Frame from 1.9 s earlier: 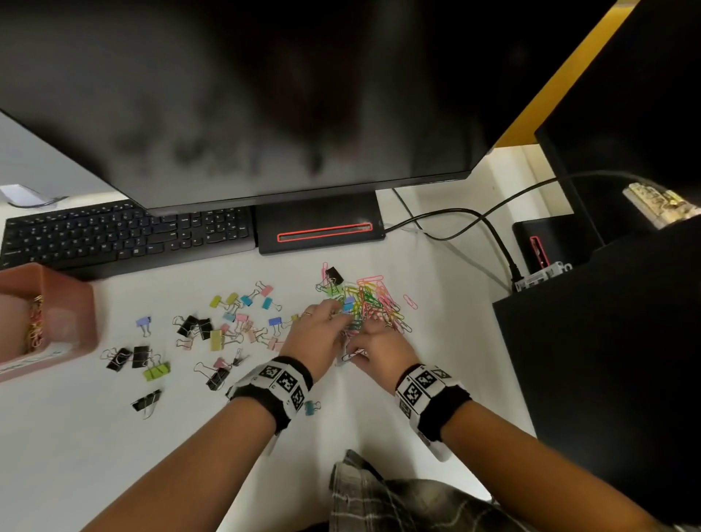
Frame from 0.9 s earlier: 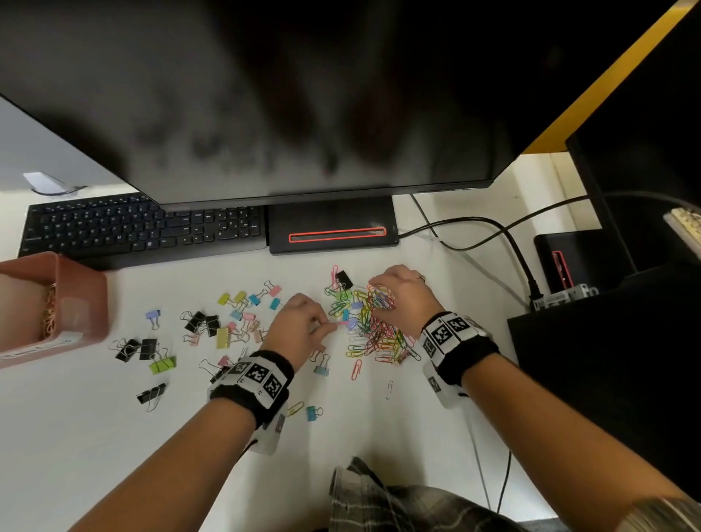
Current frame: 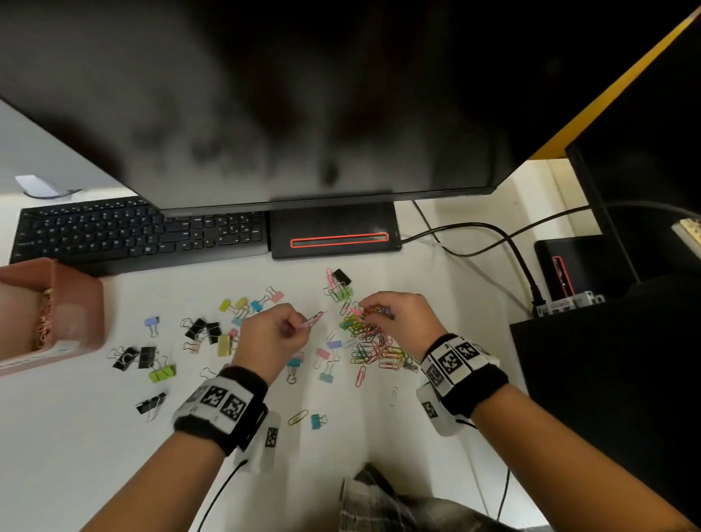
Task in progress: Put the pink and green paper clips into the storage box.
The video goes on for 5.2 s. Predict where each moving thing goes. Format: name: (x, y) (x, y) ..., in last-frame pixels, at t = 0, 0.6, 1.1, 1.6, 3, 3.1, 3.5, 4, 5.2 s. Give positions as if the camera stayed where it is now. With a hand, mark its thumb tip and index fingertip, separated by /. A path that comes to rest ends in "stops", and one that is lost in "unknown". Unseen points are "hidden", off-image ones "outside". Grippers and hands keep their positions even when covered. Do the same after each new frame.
bunch of pink and yellow paper clips: (312, 320) outside hidden hidden hidden hidden hidden hidden hidden
bunch of pink and green paper clips: (359, 315) outside hidden hidden hidden hidden hidden hidden hidden
left hand: (306, 330)/(304, 335) (18, 328)/outside (35, 357)/(31, 352) (92, 433)/(69, 430) (291, 422)/(295, 406) (299, 427)/(302, 410) (304, 416)/(300, 414) (304, 380)/(305, 378) (330, 332)/(332, 334)
right hand: (366, 317)/(359, 306) (5, 299)/outside (70, 292)/(59, 292) (105, 336)/(96, 336) (346, 400)/(342, 393) (349, 397)/(346, 394) (362, 363)/(361, 362) (357, 376)/(356, 381) (379, 312)/(372, 308)

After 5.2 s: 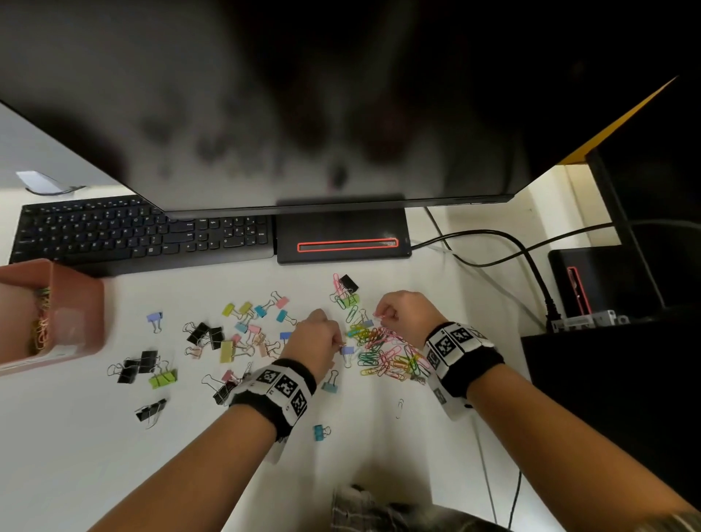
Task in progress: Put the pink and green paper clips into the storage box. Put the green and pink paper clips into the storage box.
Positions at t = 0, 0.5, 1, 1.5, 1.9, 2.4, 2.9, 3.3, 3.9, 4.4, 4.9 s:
bunch of yellow and green paper clips: hidden hidden (357, 334) (204, 324) outside hidden hidden hidden hidden hidden hidden
bunch of pink and green paper clips: (379, 318) (383, 339) (393, 327) (267, 316) outside hidden hidden hidden hidden hidden hidden
black binder clip: (348, 283) (348, 283) (348, 283) (348, 283) (348, 283) (348, 283) (348, 283) (343, 285) (338, 295) (316, 293) (295, 291)
left hand: (334, 340)/(336, 342) (334, 344)/(341, 340) (352, 332)/(351, 331) (213, 336)/(205, 341) outside (123, 327)/(141, 305) (318, 309)/(337, 268) (339, 294)/(349, 280) (331, 294)/(339, 282) (329, 293)/(335, 292) (336, 300)/(338, 302)
right hand: (385, 321)/(378, 316) (384, 347)/(382, 343) (392, 332)/(393, 329) (271, 320)/(275, 315) outside (199, 340)/(203, 340) (341, 312)/(360, 282) (350, 297)/(354, 277) (358, 304)/(346, 299) (371, 306)/(370, 307) (397, 333)/(380, 317)

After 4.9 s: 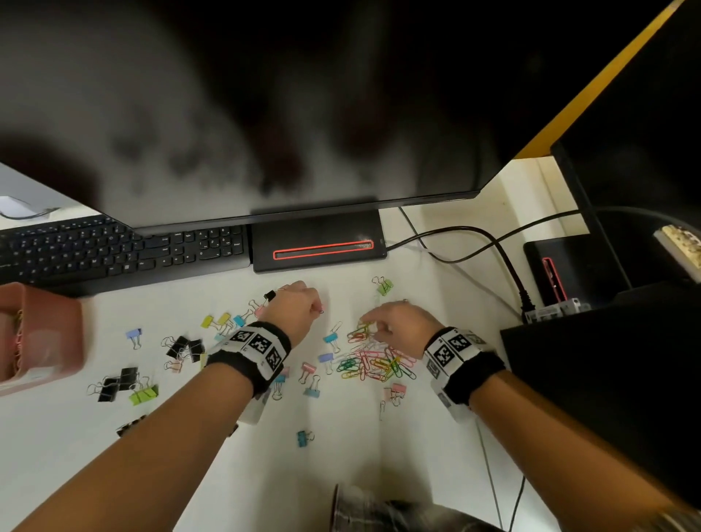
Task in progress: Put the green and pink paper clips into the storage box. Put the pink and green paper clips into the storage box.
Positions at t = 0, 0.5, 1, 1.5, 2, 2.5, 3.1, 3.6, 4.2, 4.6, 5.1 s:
bunch of green and pink paper clips: hidden (346, 361) (337, 356) (323, 350) (308, 344) (292, 337) outside hidden hidden hidden hidden
bunch of mixed-color paper clips: (359, 332) (359, 332) (351, 341) (335, 326) (333, 332) (346, 332) outside hidden hidden hidden hidden
large lime green binder clip: (143, 394) (143, 394) (143, 394) (143, 394) (143, 394) (143, 394) (143, 394) (143, 394) (176, 398) stops
left hand: (314, 305)/(317, 306) (354, 369)/(352, 353) (336, 358)/(341, 349) (308, 396)/(320, 369) (302, 372)/(316, 349) (299, 337)/(298, 339) outside (11, 376)/(22, 362) (183, 416)/(189, 386) (208, 414)/(205, 361) (280, 391)/(285, 353)
right hand: (376, 334)/(359, 318) (361, 342)/(356, 326) (368, 339)/(350, 332) (342, 330)/(332, 323) (347, 329)/(336, 328) (350, 335)/(344, 334) outside (101, 344)/(106, 341) (269, 394)/(269, 356) (227, 391)/(205, 351) (364, 375)/(376, 337)

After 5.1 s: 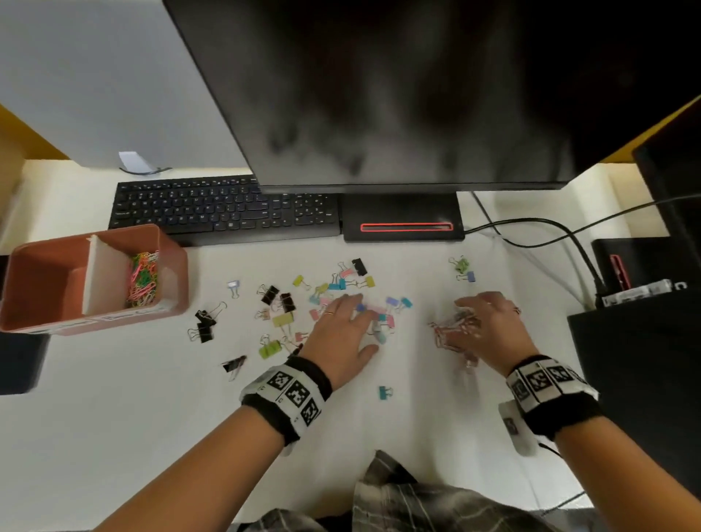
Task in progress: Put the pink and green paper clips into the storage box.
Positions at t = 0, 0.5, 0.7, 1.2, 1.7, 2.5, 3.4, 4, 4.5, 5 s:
bunch of pink paper clips: (451, 332) (450, 336) (440, 337) (428, 329) (276, 299) hidden hidden hidden hidden hidden
bunch of green and pink paper clips: (469, 327) (466, 336) (461, 334) (460, 315) (342, 274) hidden hidden hidden hidden hidden
few pink and green paper clips: hidden hidden hidden hidden hidden hidden hidden (462, 327) (479, 307) (475, 317)
left hand: (375, 343)/(378, 311) (451, 358)/(447, 319) (441, 340)/(439, 335) (426, 323)/(425, 323) (281, 305)/(282, 305) (139, 287)/(145, 275) (429, 350)/(434, 297) (434, 321)/(433, 317) (428, 318)/(430, 304) (429, 313)/(424, 297)
right hand: (446, 339)/(456, 307) (467, 359)/(462, 319) (464, 346)/(462, 330) (467, 324)/(467, 317) (344, 283)/(345, 277) (181, 262)/(182, 260) (481, 355)/(480, 320) (466, 326)/(465, 324) (480, 310)/(481, 305) (478, 317)/(478, 317)

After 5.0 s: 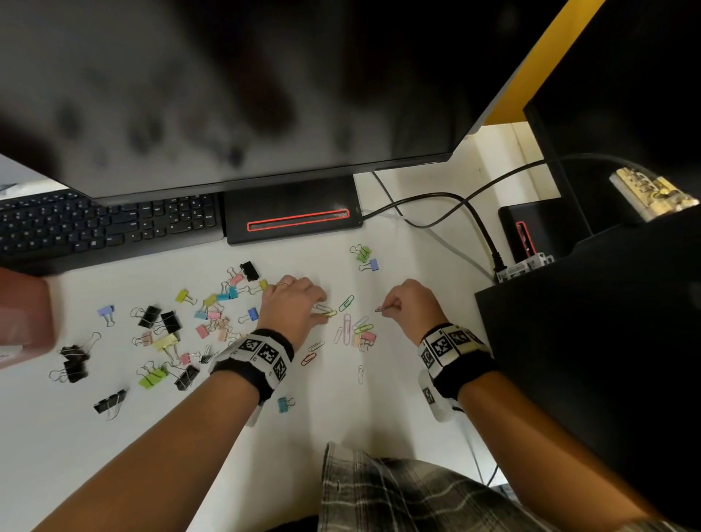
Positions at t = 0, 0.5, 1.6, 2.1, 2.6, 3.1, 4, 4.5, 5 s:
few yellow and pink paper clips: hidden hidden (324, 331) (327, 331) (329, 332) (200, 339) hidden hidden hidden
few pink and green paper clips: (381, 308) (349, 304) (373, 319) (362, 325) (361, 326) (289, 299) hidden hidden hidden
left hand: (329, 312)/(325, 295) (318, 302)/(324, 308) (306, 342)/(321, 326) (315, 330)/(327, 312) (318, 322)/(319, 325) (221, 331)/(217, 336) outside (240, 345)/(248, 333) (350, 338)/(339, 318)
right hand: (384, 308)/(385, 307) (352, 304)/(348, 299) (372, 325)/(370, 322) (365, 328)/(361, 324) (365, 331)/(363, 325) (291, 301)/(291, 299) outside (350, 391)/(370, 379) (366, 370)/(369, 369)

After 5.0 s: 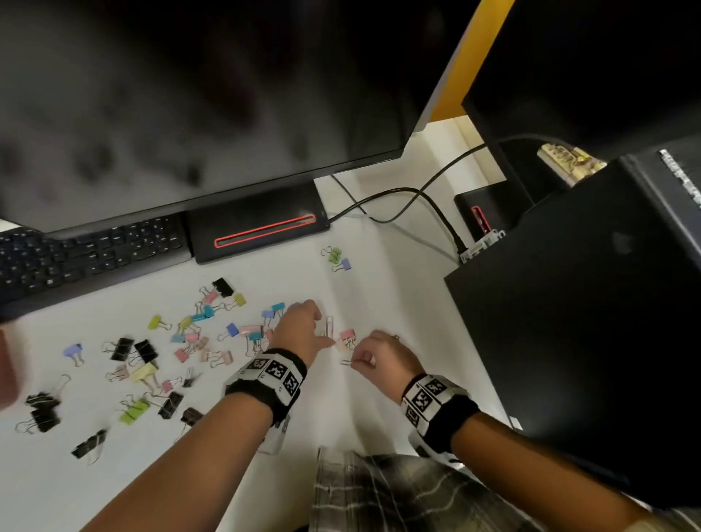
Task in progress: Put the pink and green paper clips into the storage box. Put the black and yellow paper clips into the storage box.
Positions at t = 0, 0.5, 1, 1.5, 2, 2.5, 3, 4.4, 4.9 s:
pale pink paper clips: (329, 327) (319, 350) (319, 351) (308, 349) (305, 355) hidden hidden hidden hidden
small green binder clip: (334, 255) (334, 255) (334, 255) (334, 255) (334, 255) (333, 256) (275, 284) stops
small blue binder clip: hidden (278, 308) (278, 308) (278, 308) (307, 295) (315, 294) stops
left hand: (332, 337)/(319, 320) (305, 355)/(313, 350) (305, 354)/(304, 352) (254, 372)/(260, 370) (257, 392)/(257, 396) (251, 380)/(252, 381) (216, 393)/(212, 399) outside outside
right hand: (353, 366)/(355, 365) (339, 329)/(321, 325) (316, 365)/(310, 351) (312, 343)/(310, 345) (310, 352)/(307, 355) (324, 297)/(321, 301) (221, 343)/(223, 343) (89, 388)/(90, 389) outside

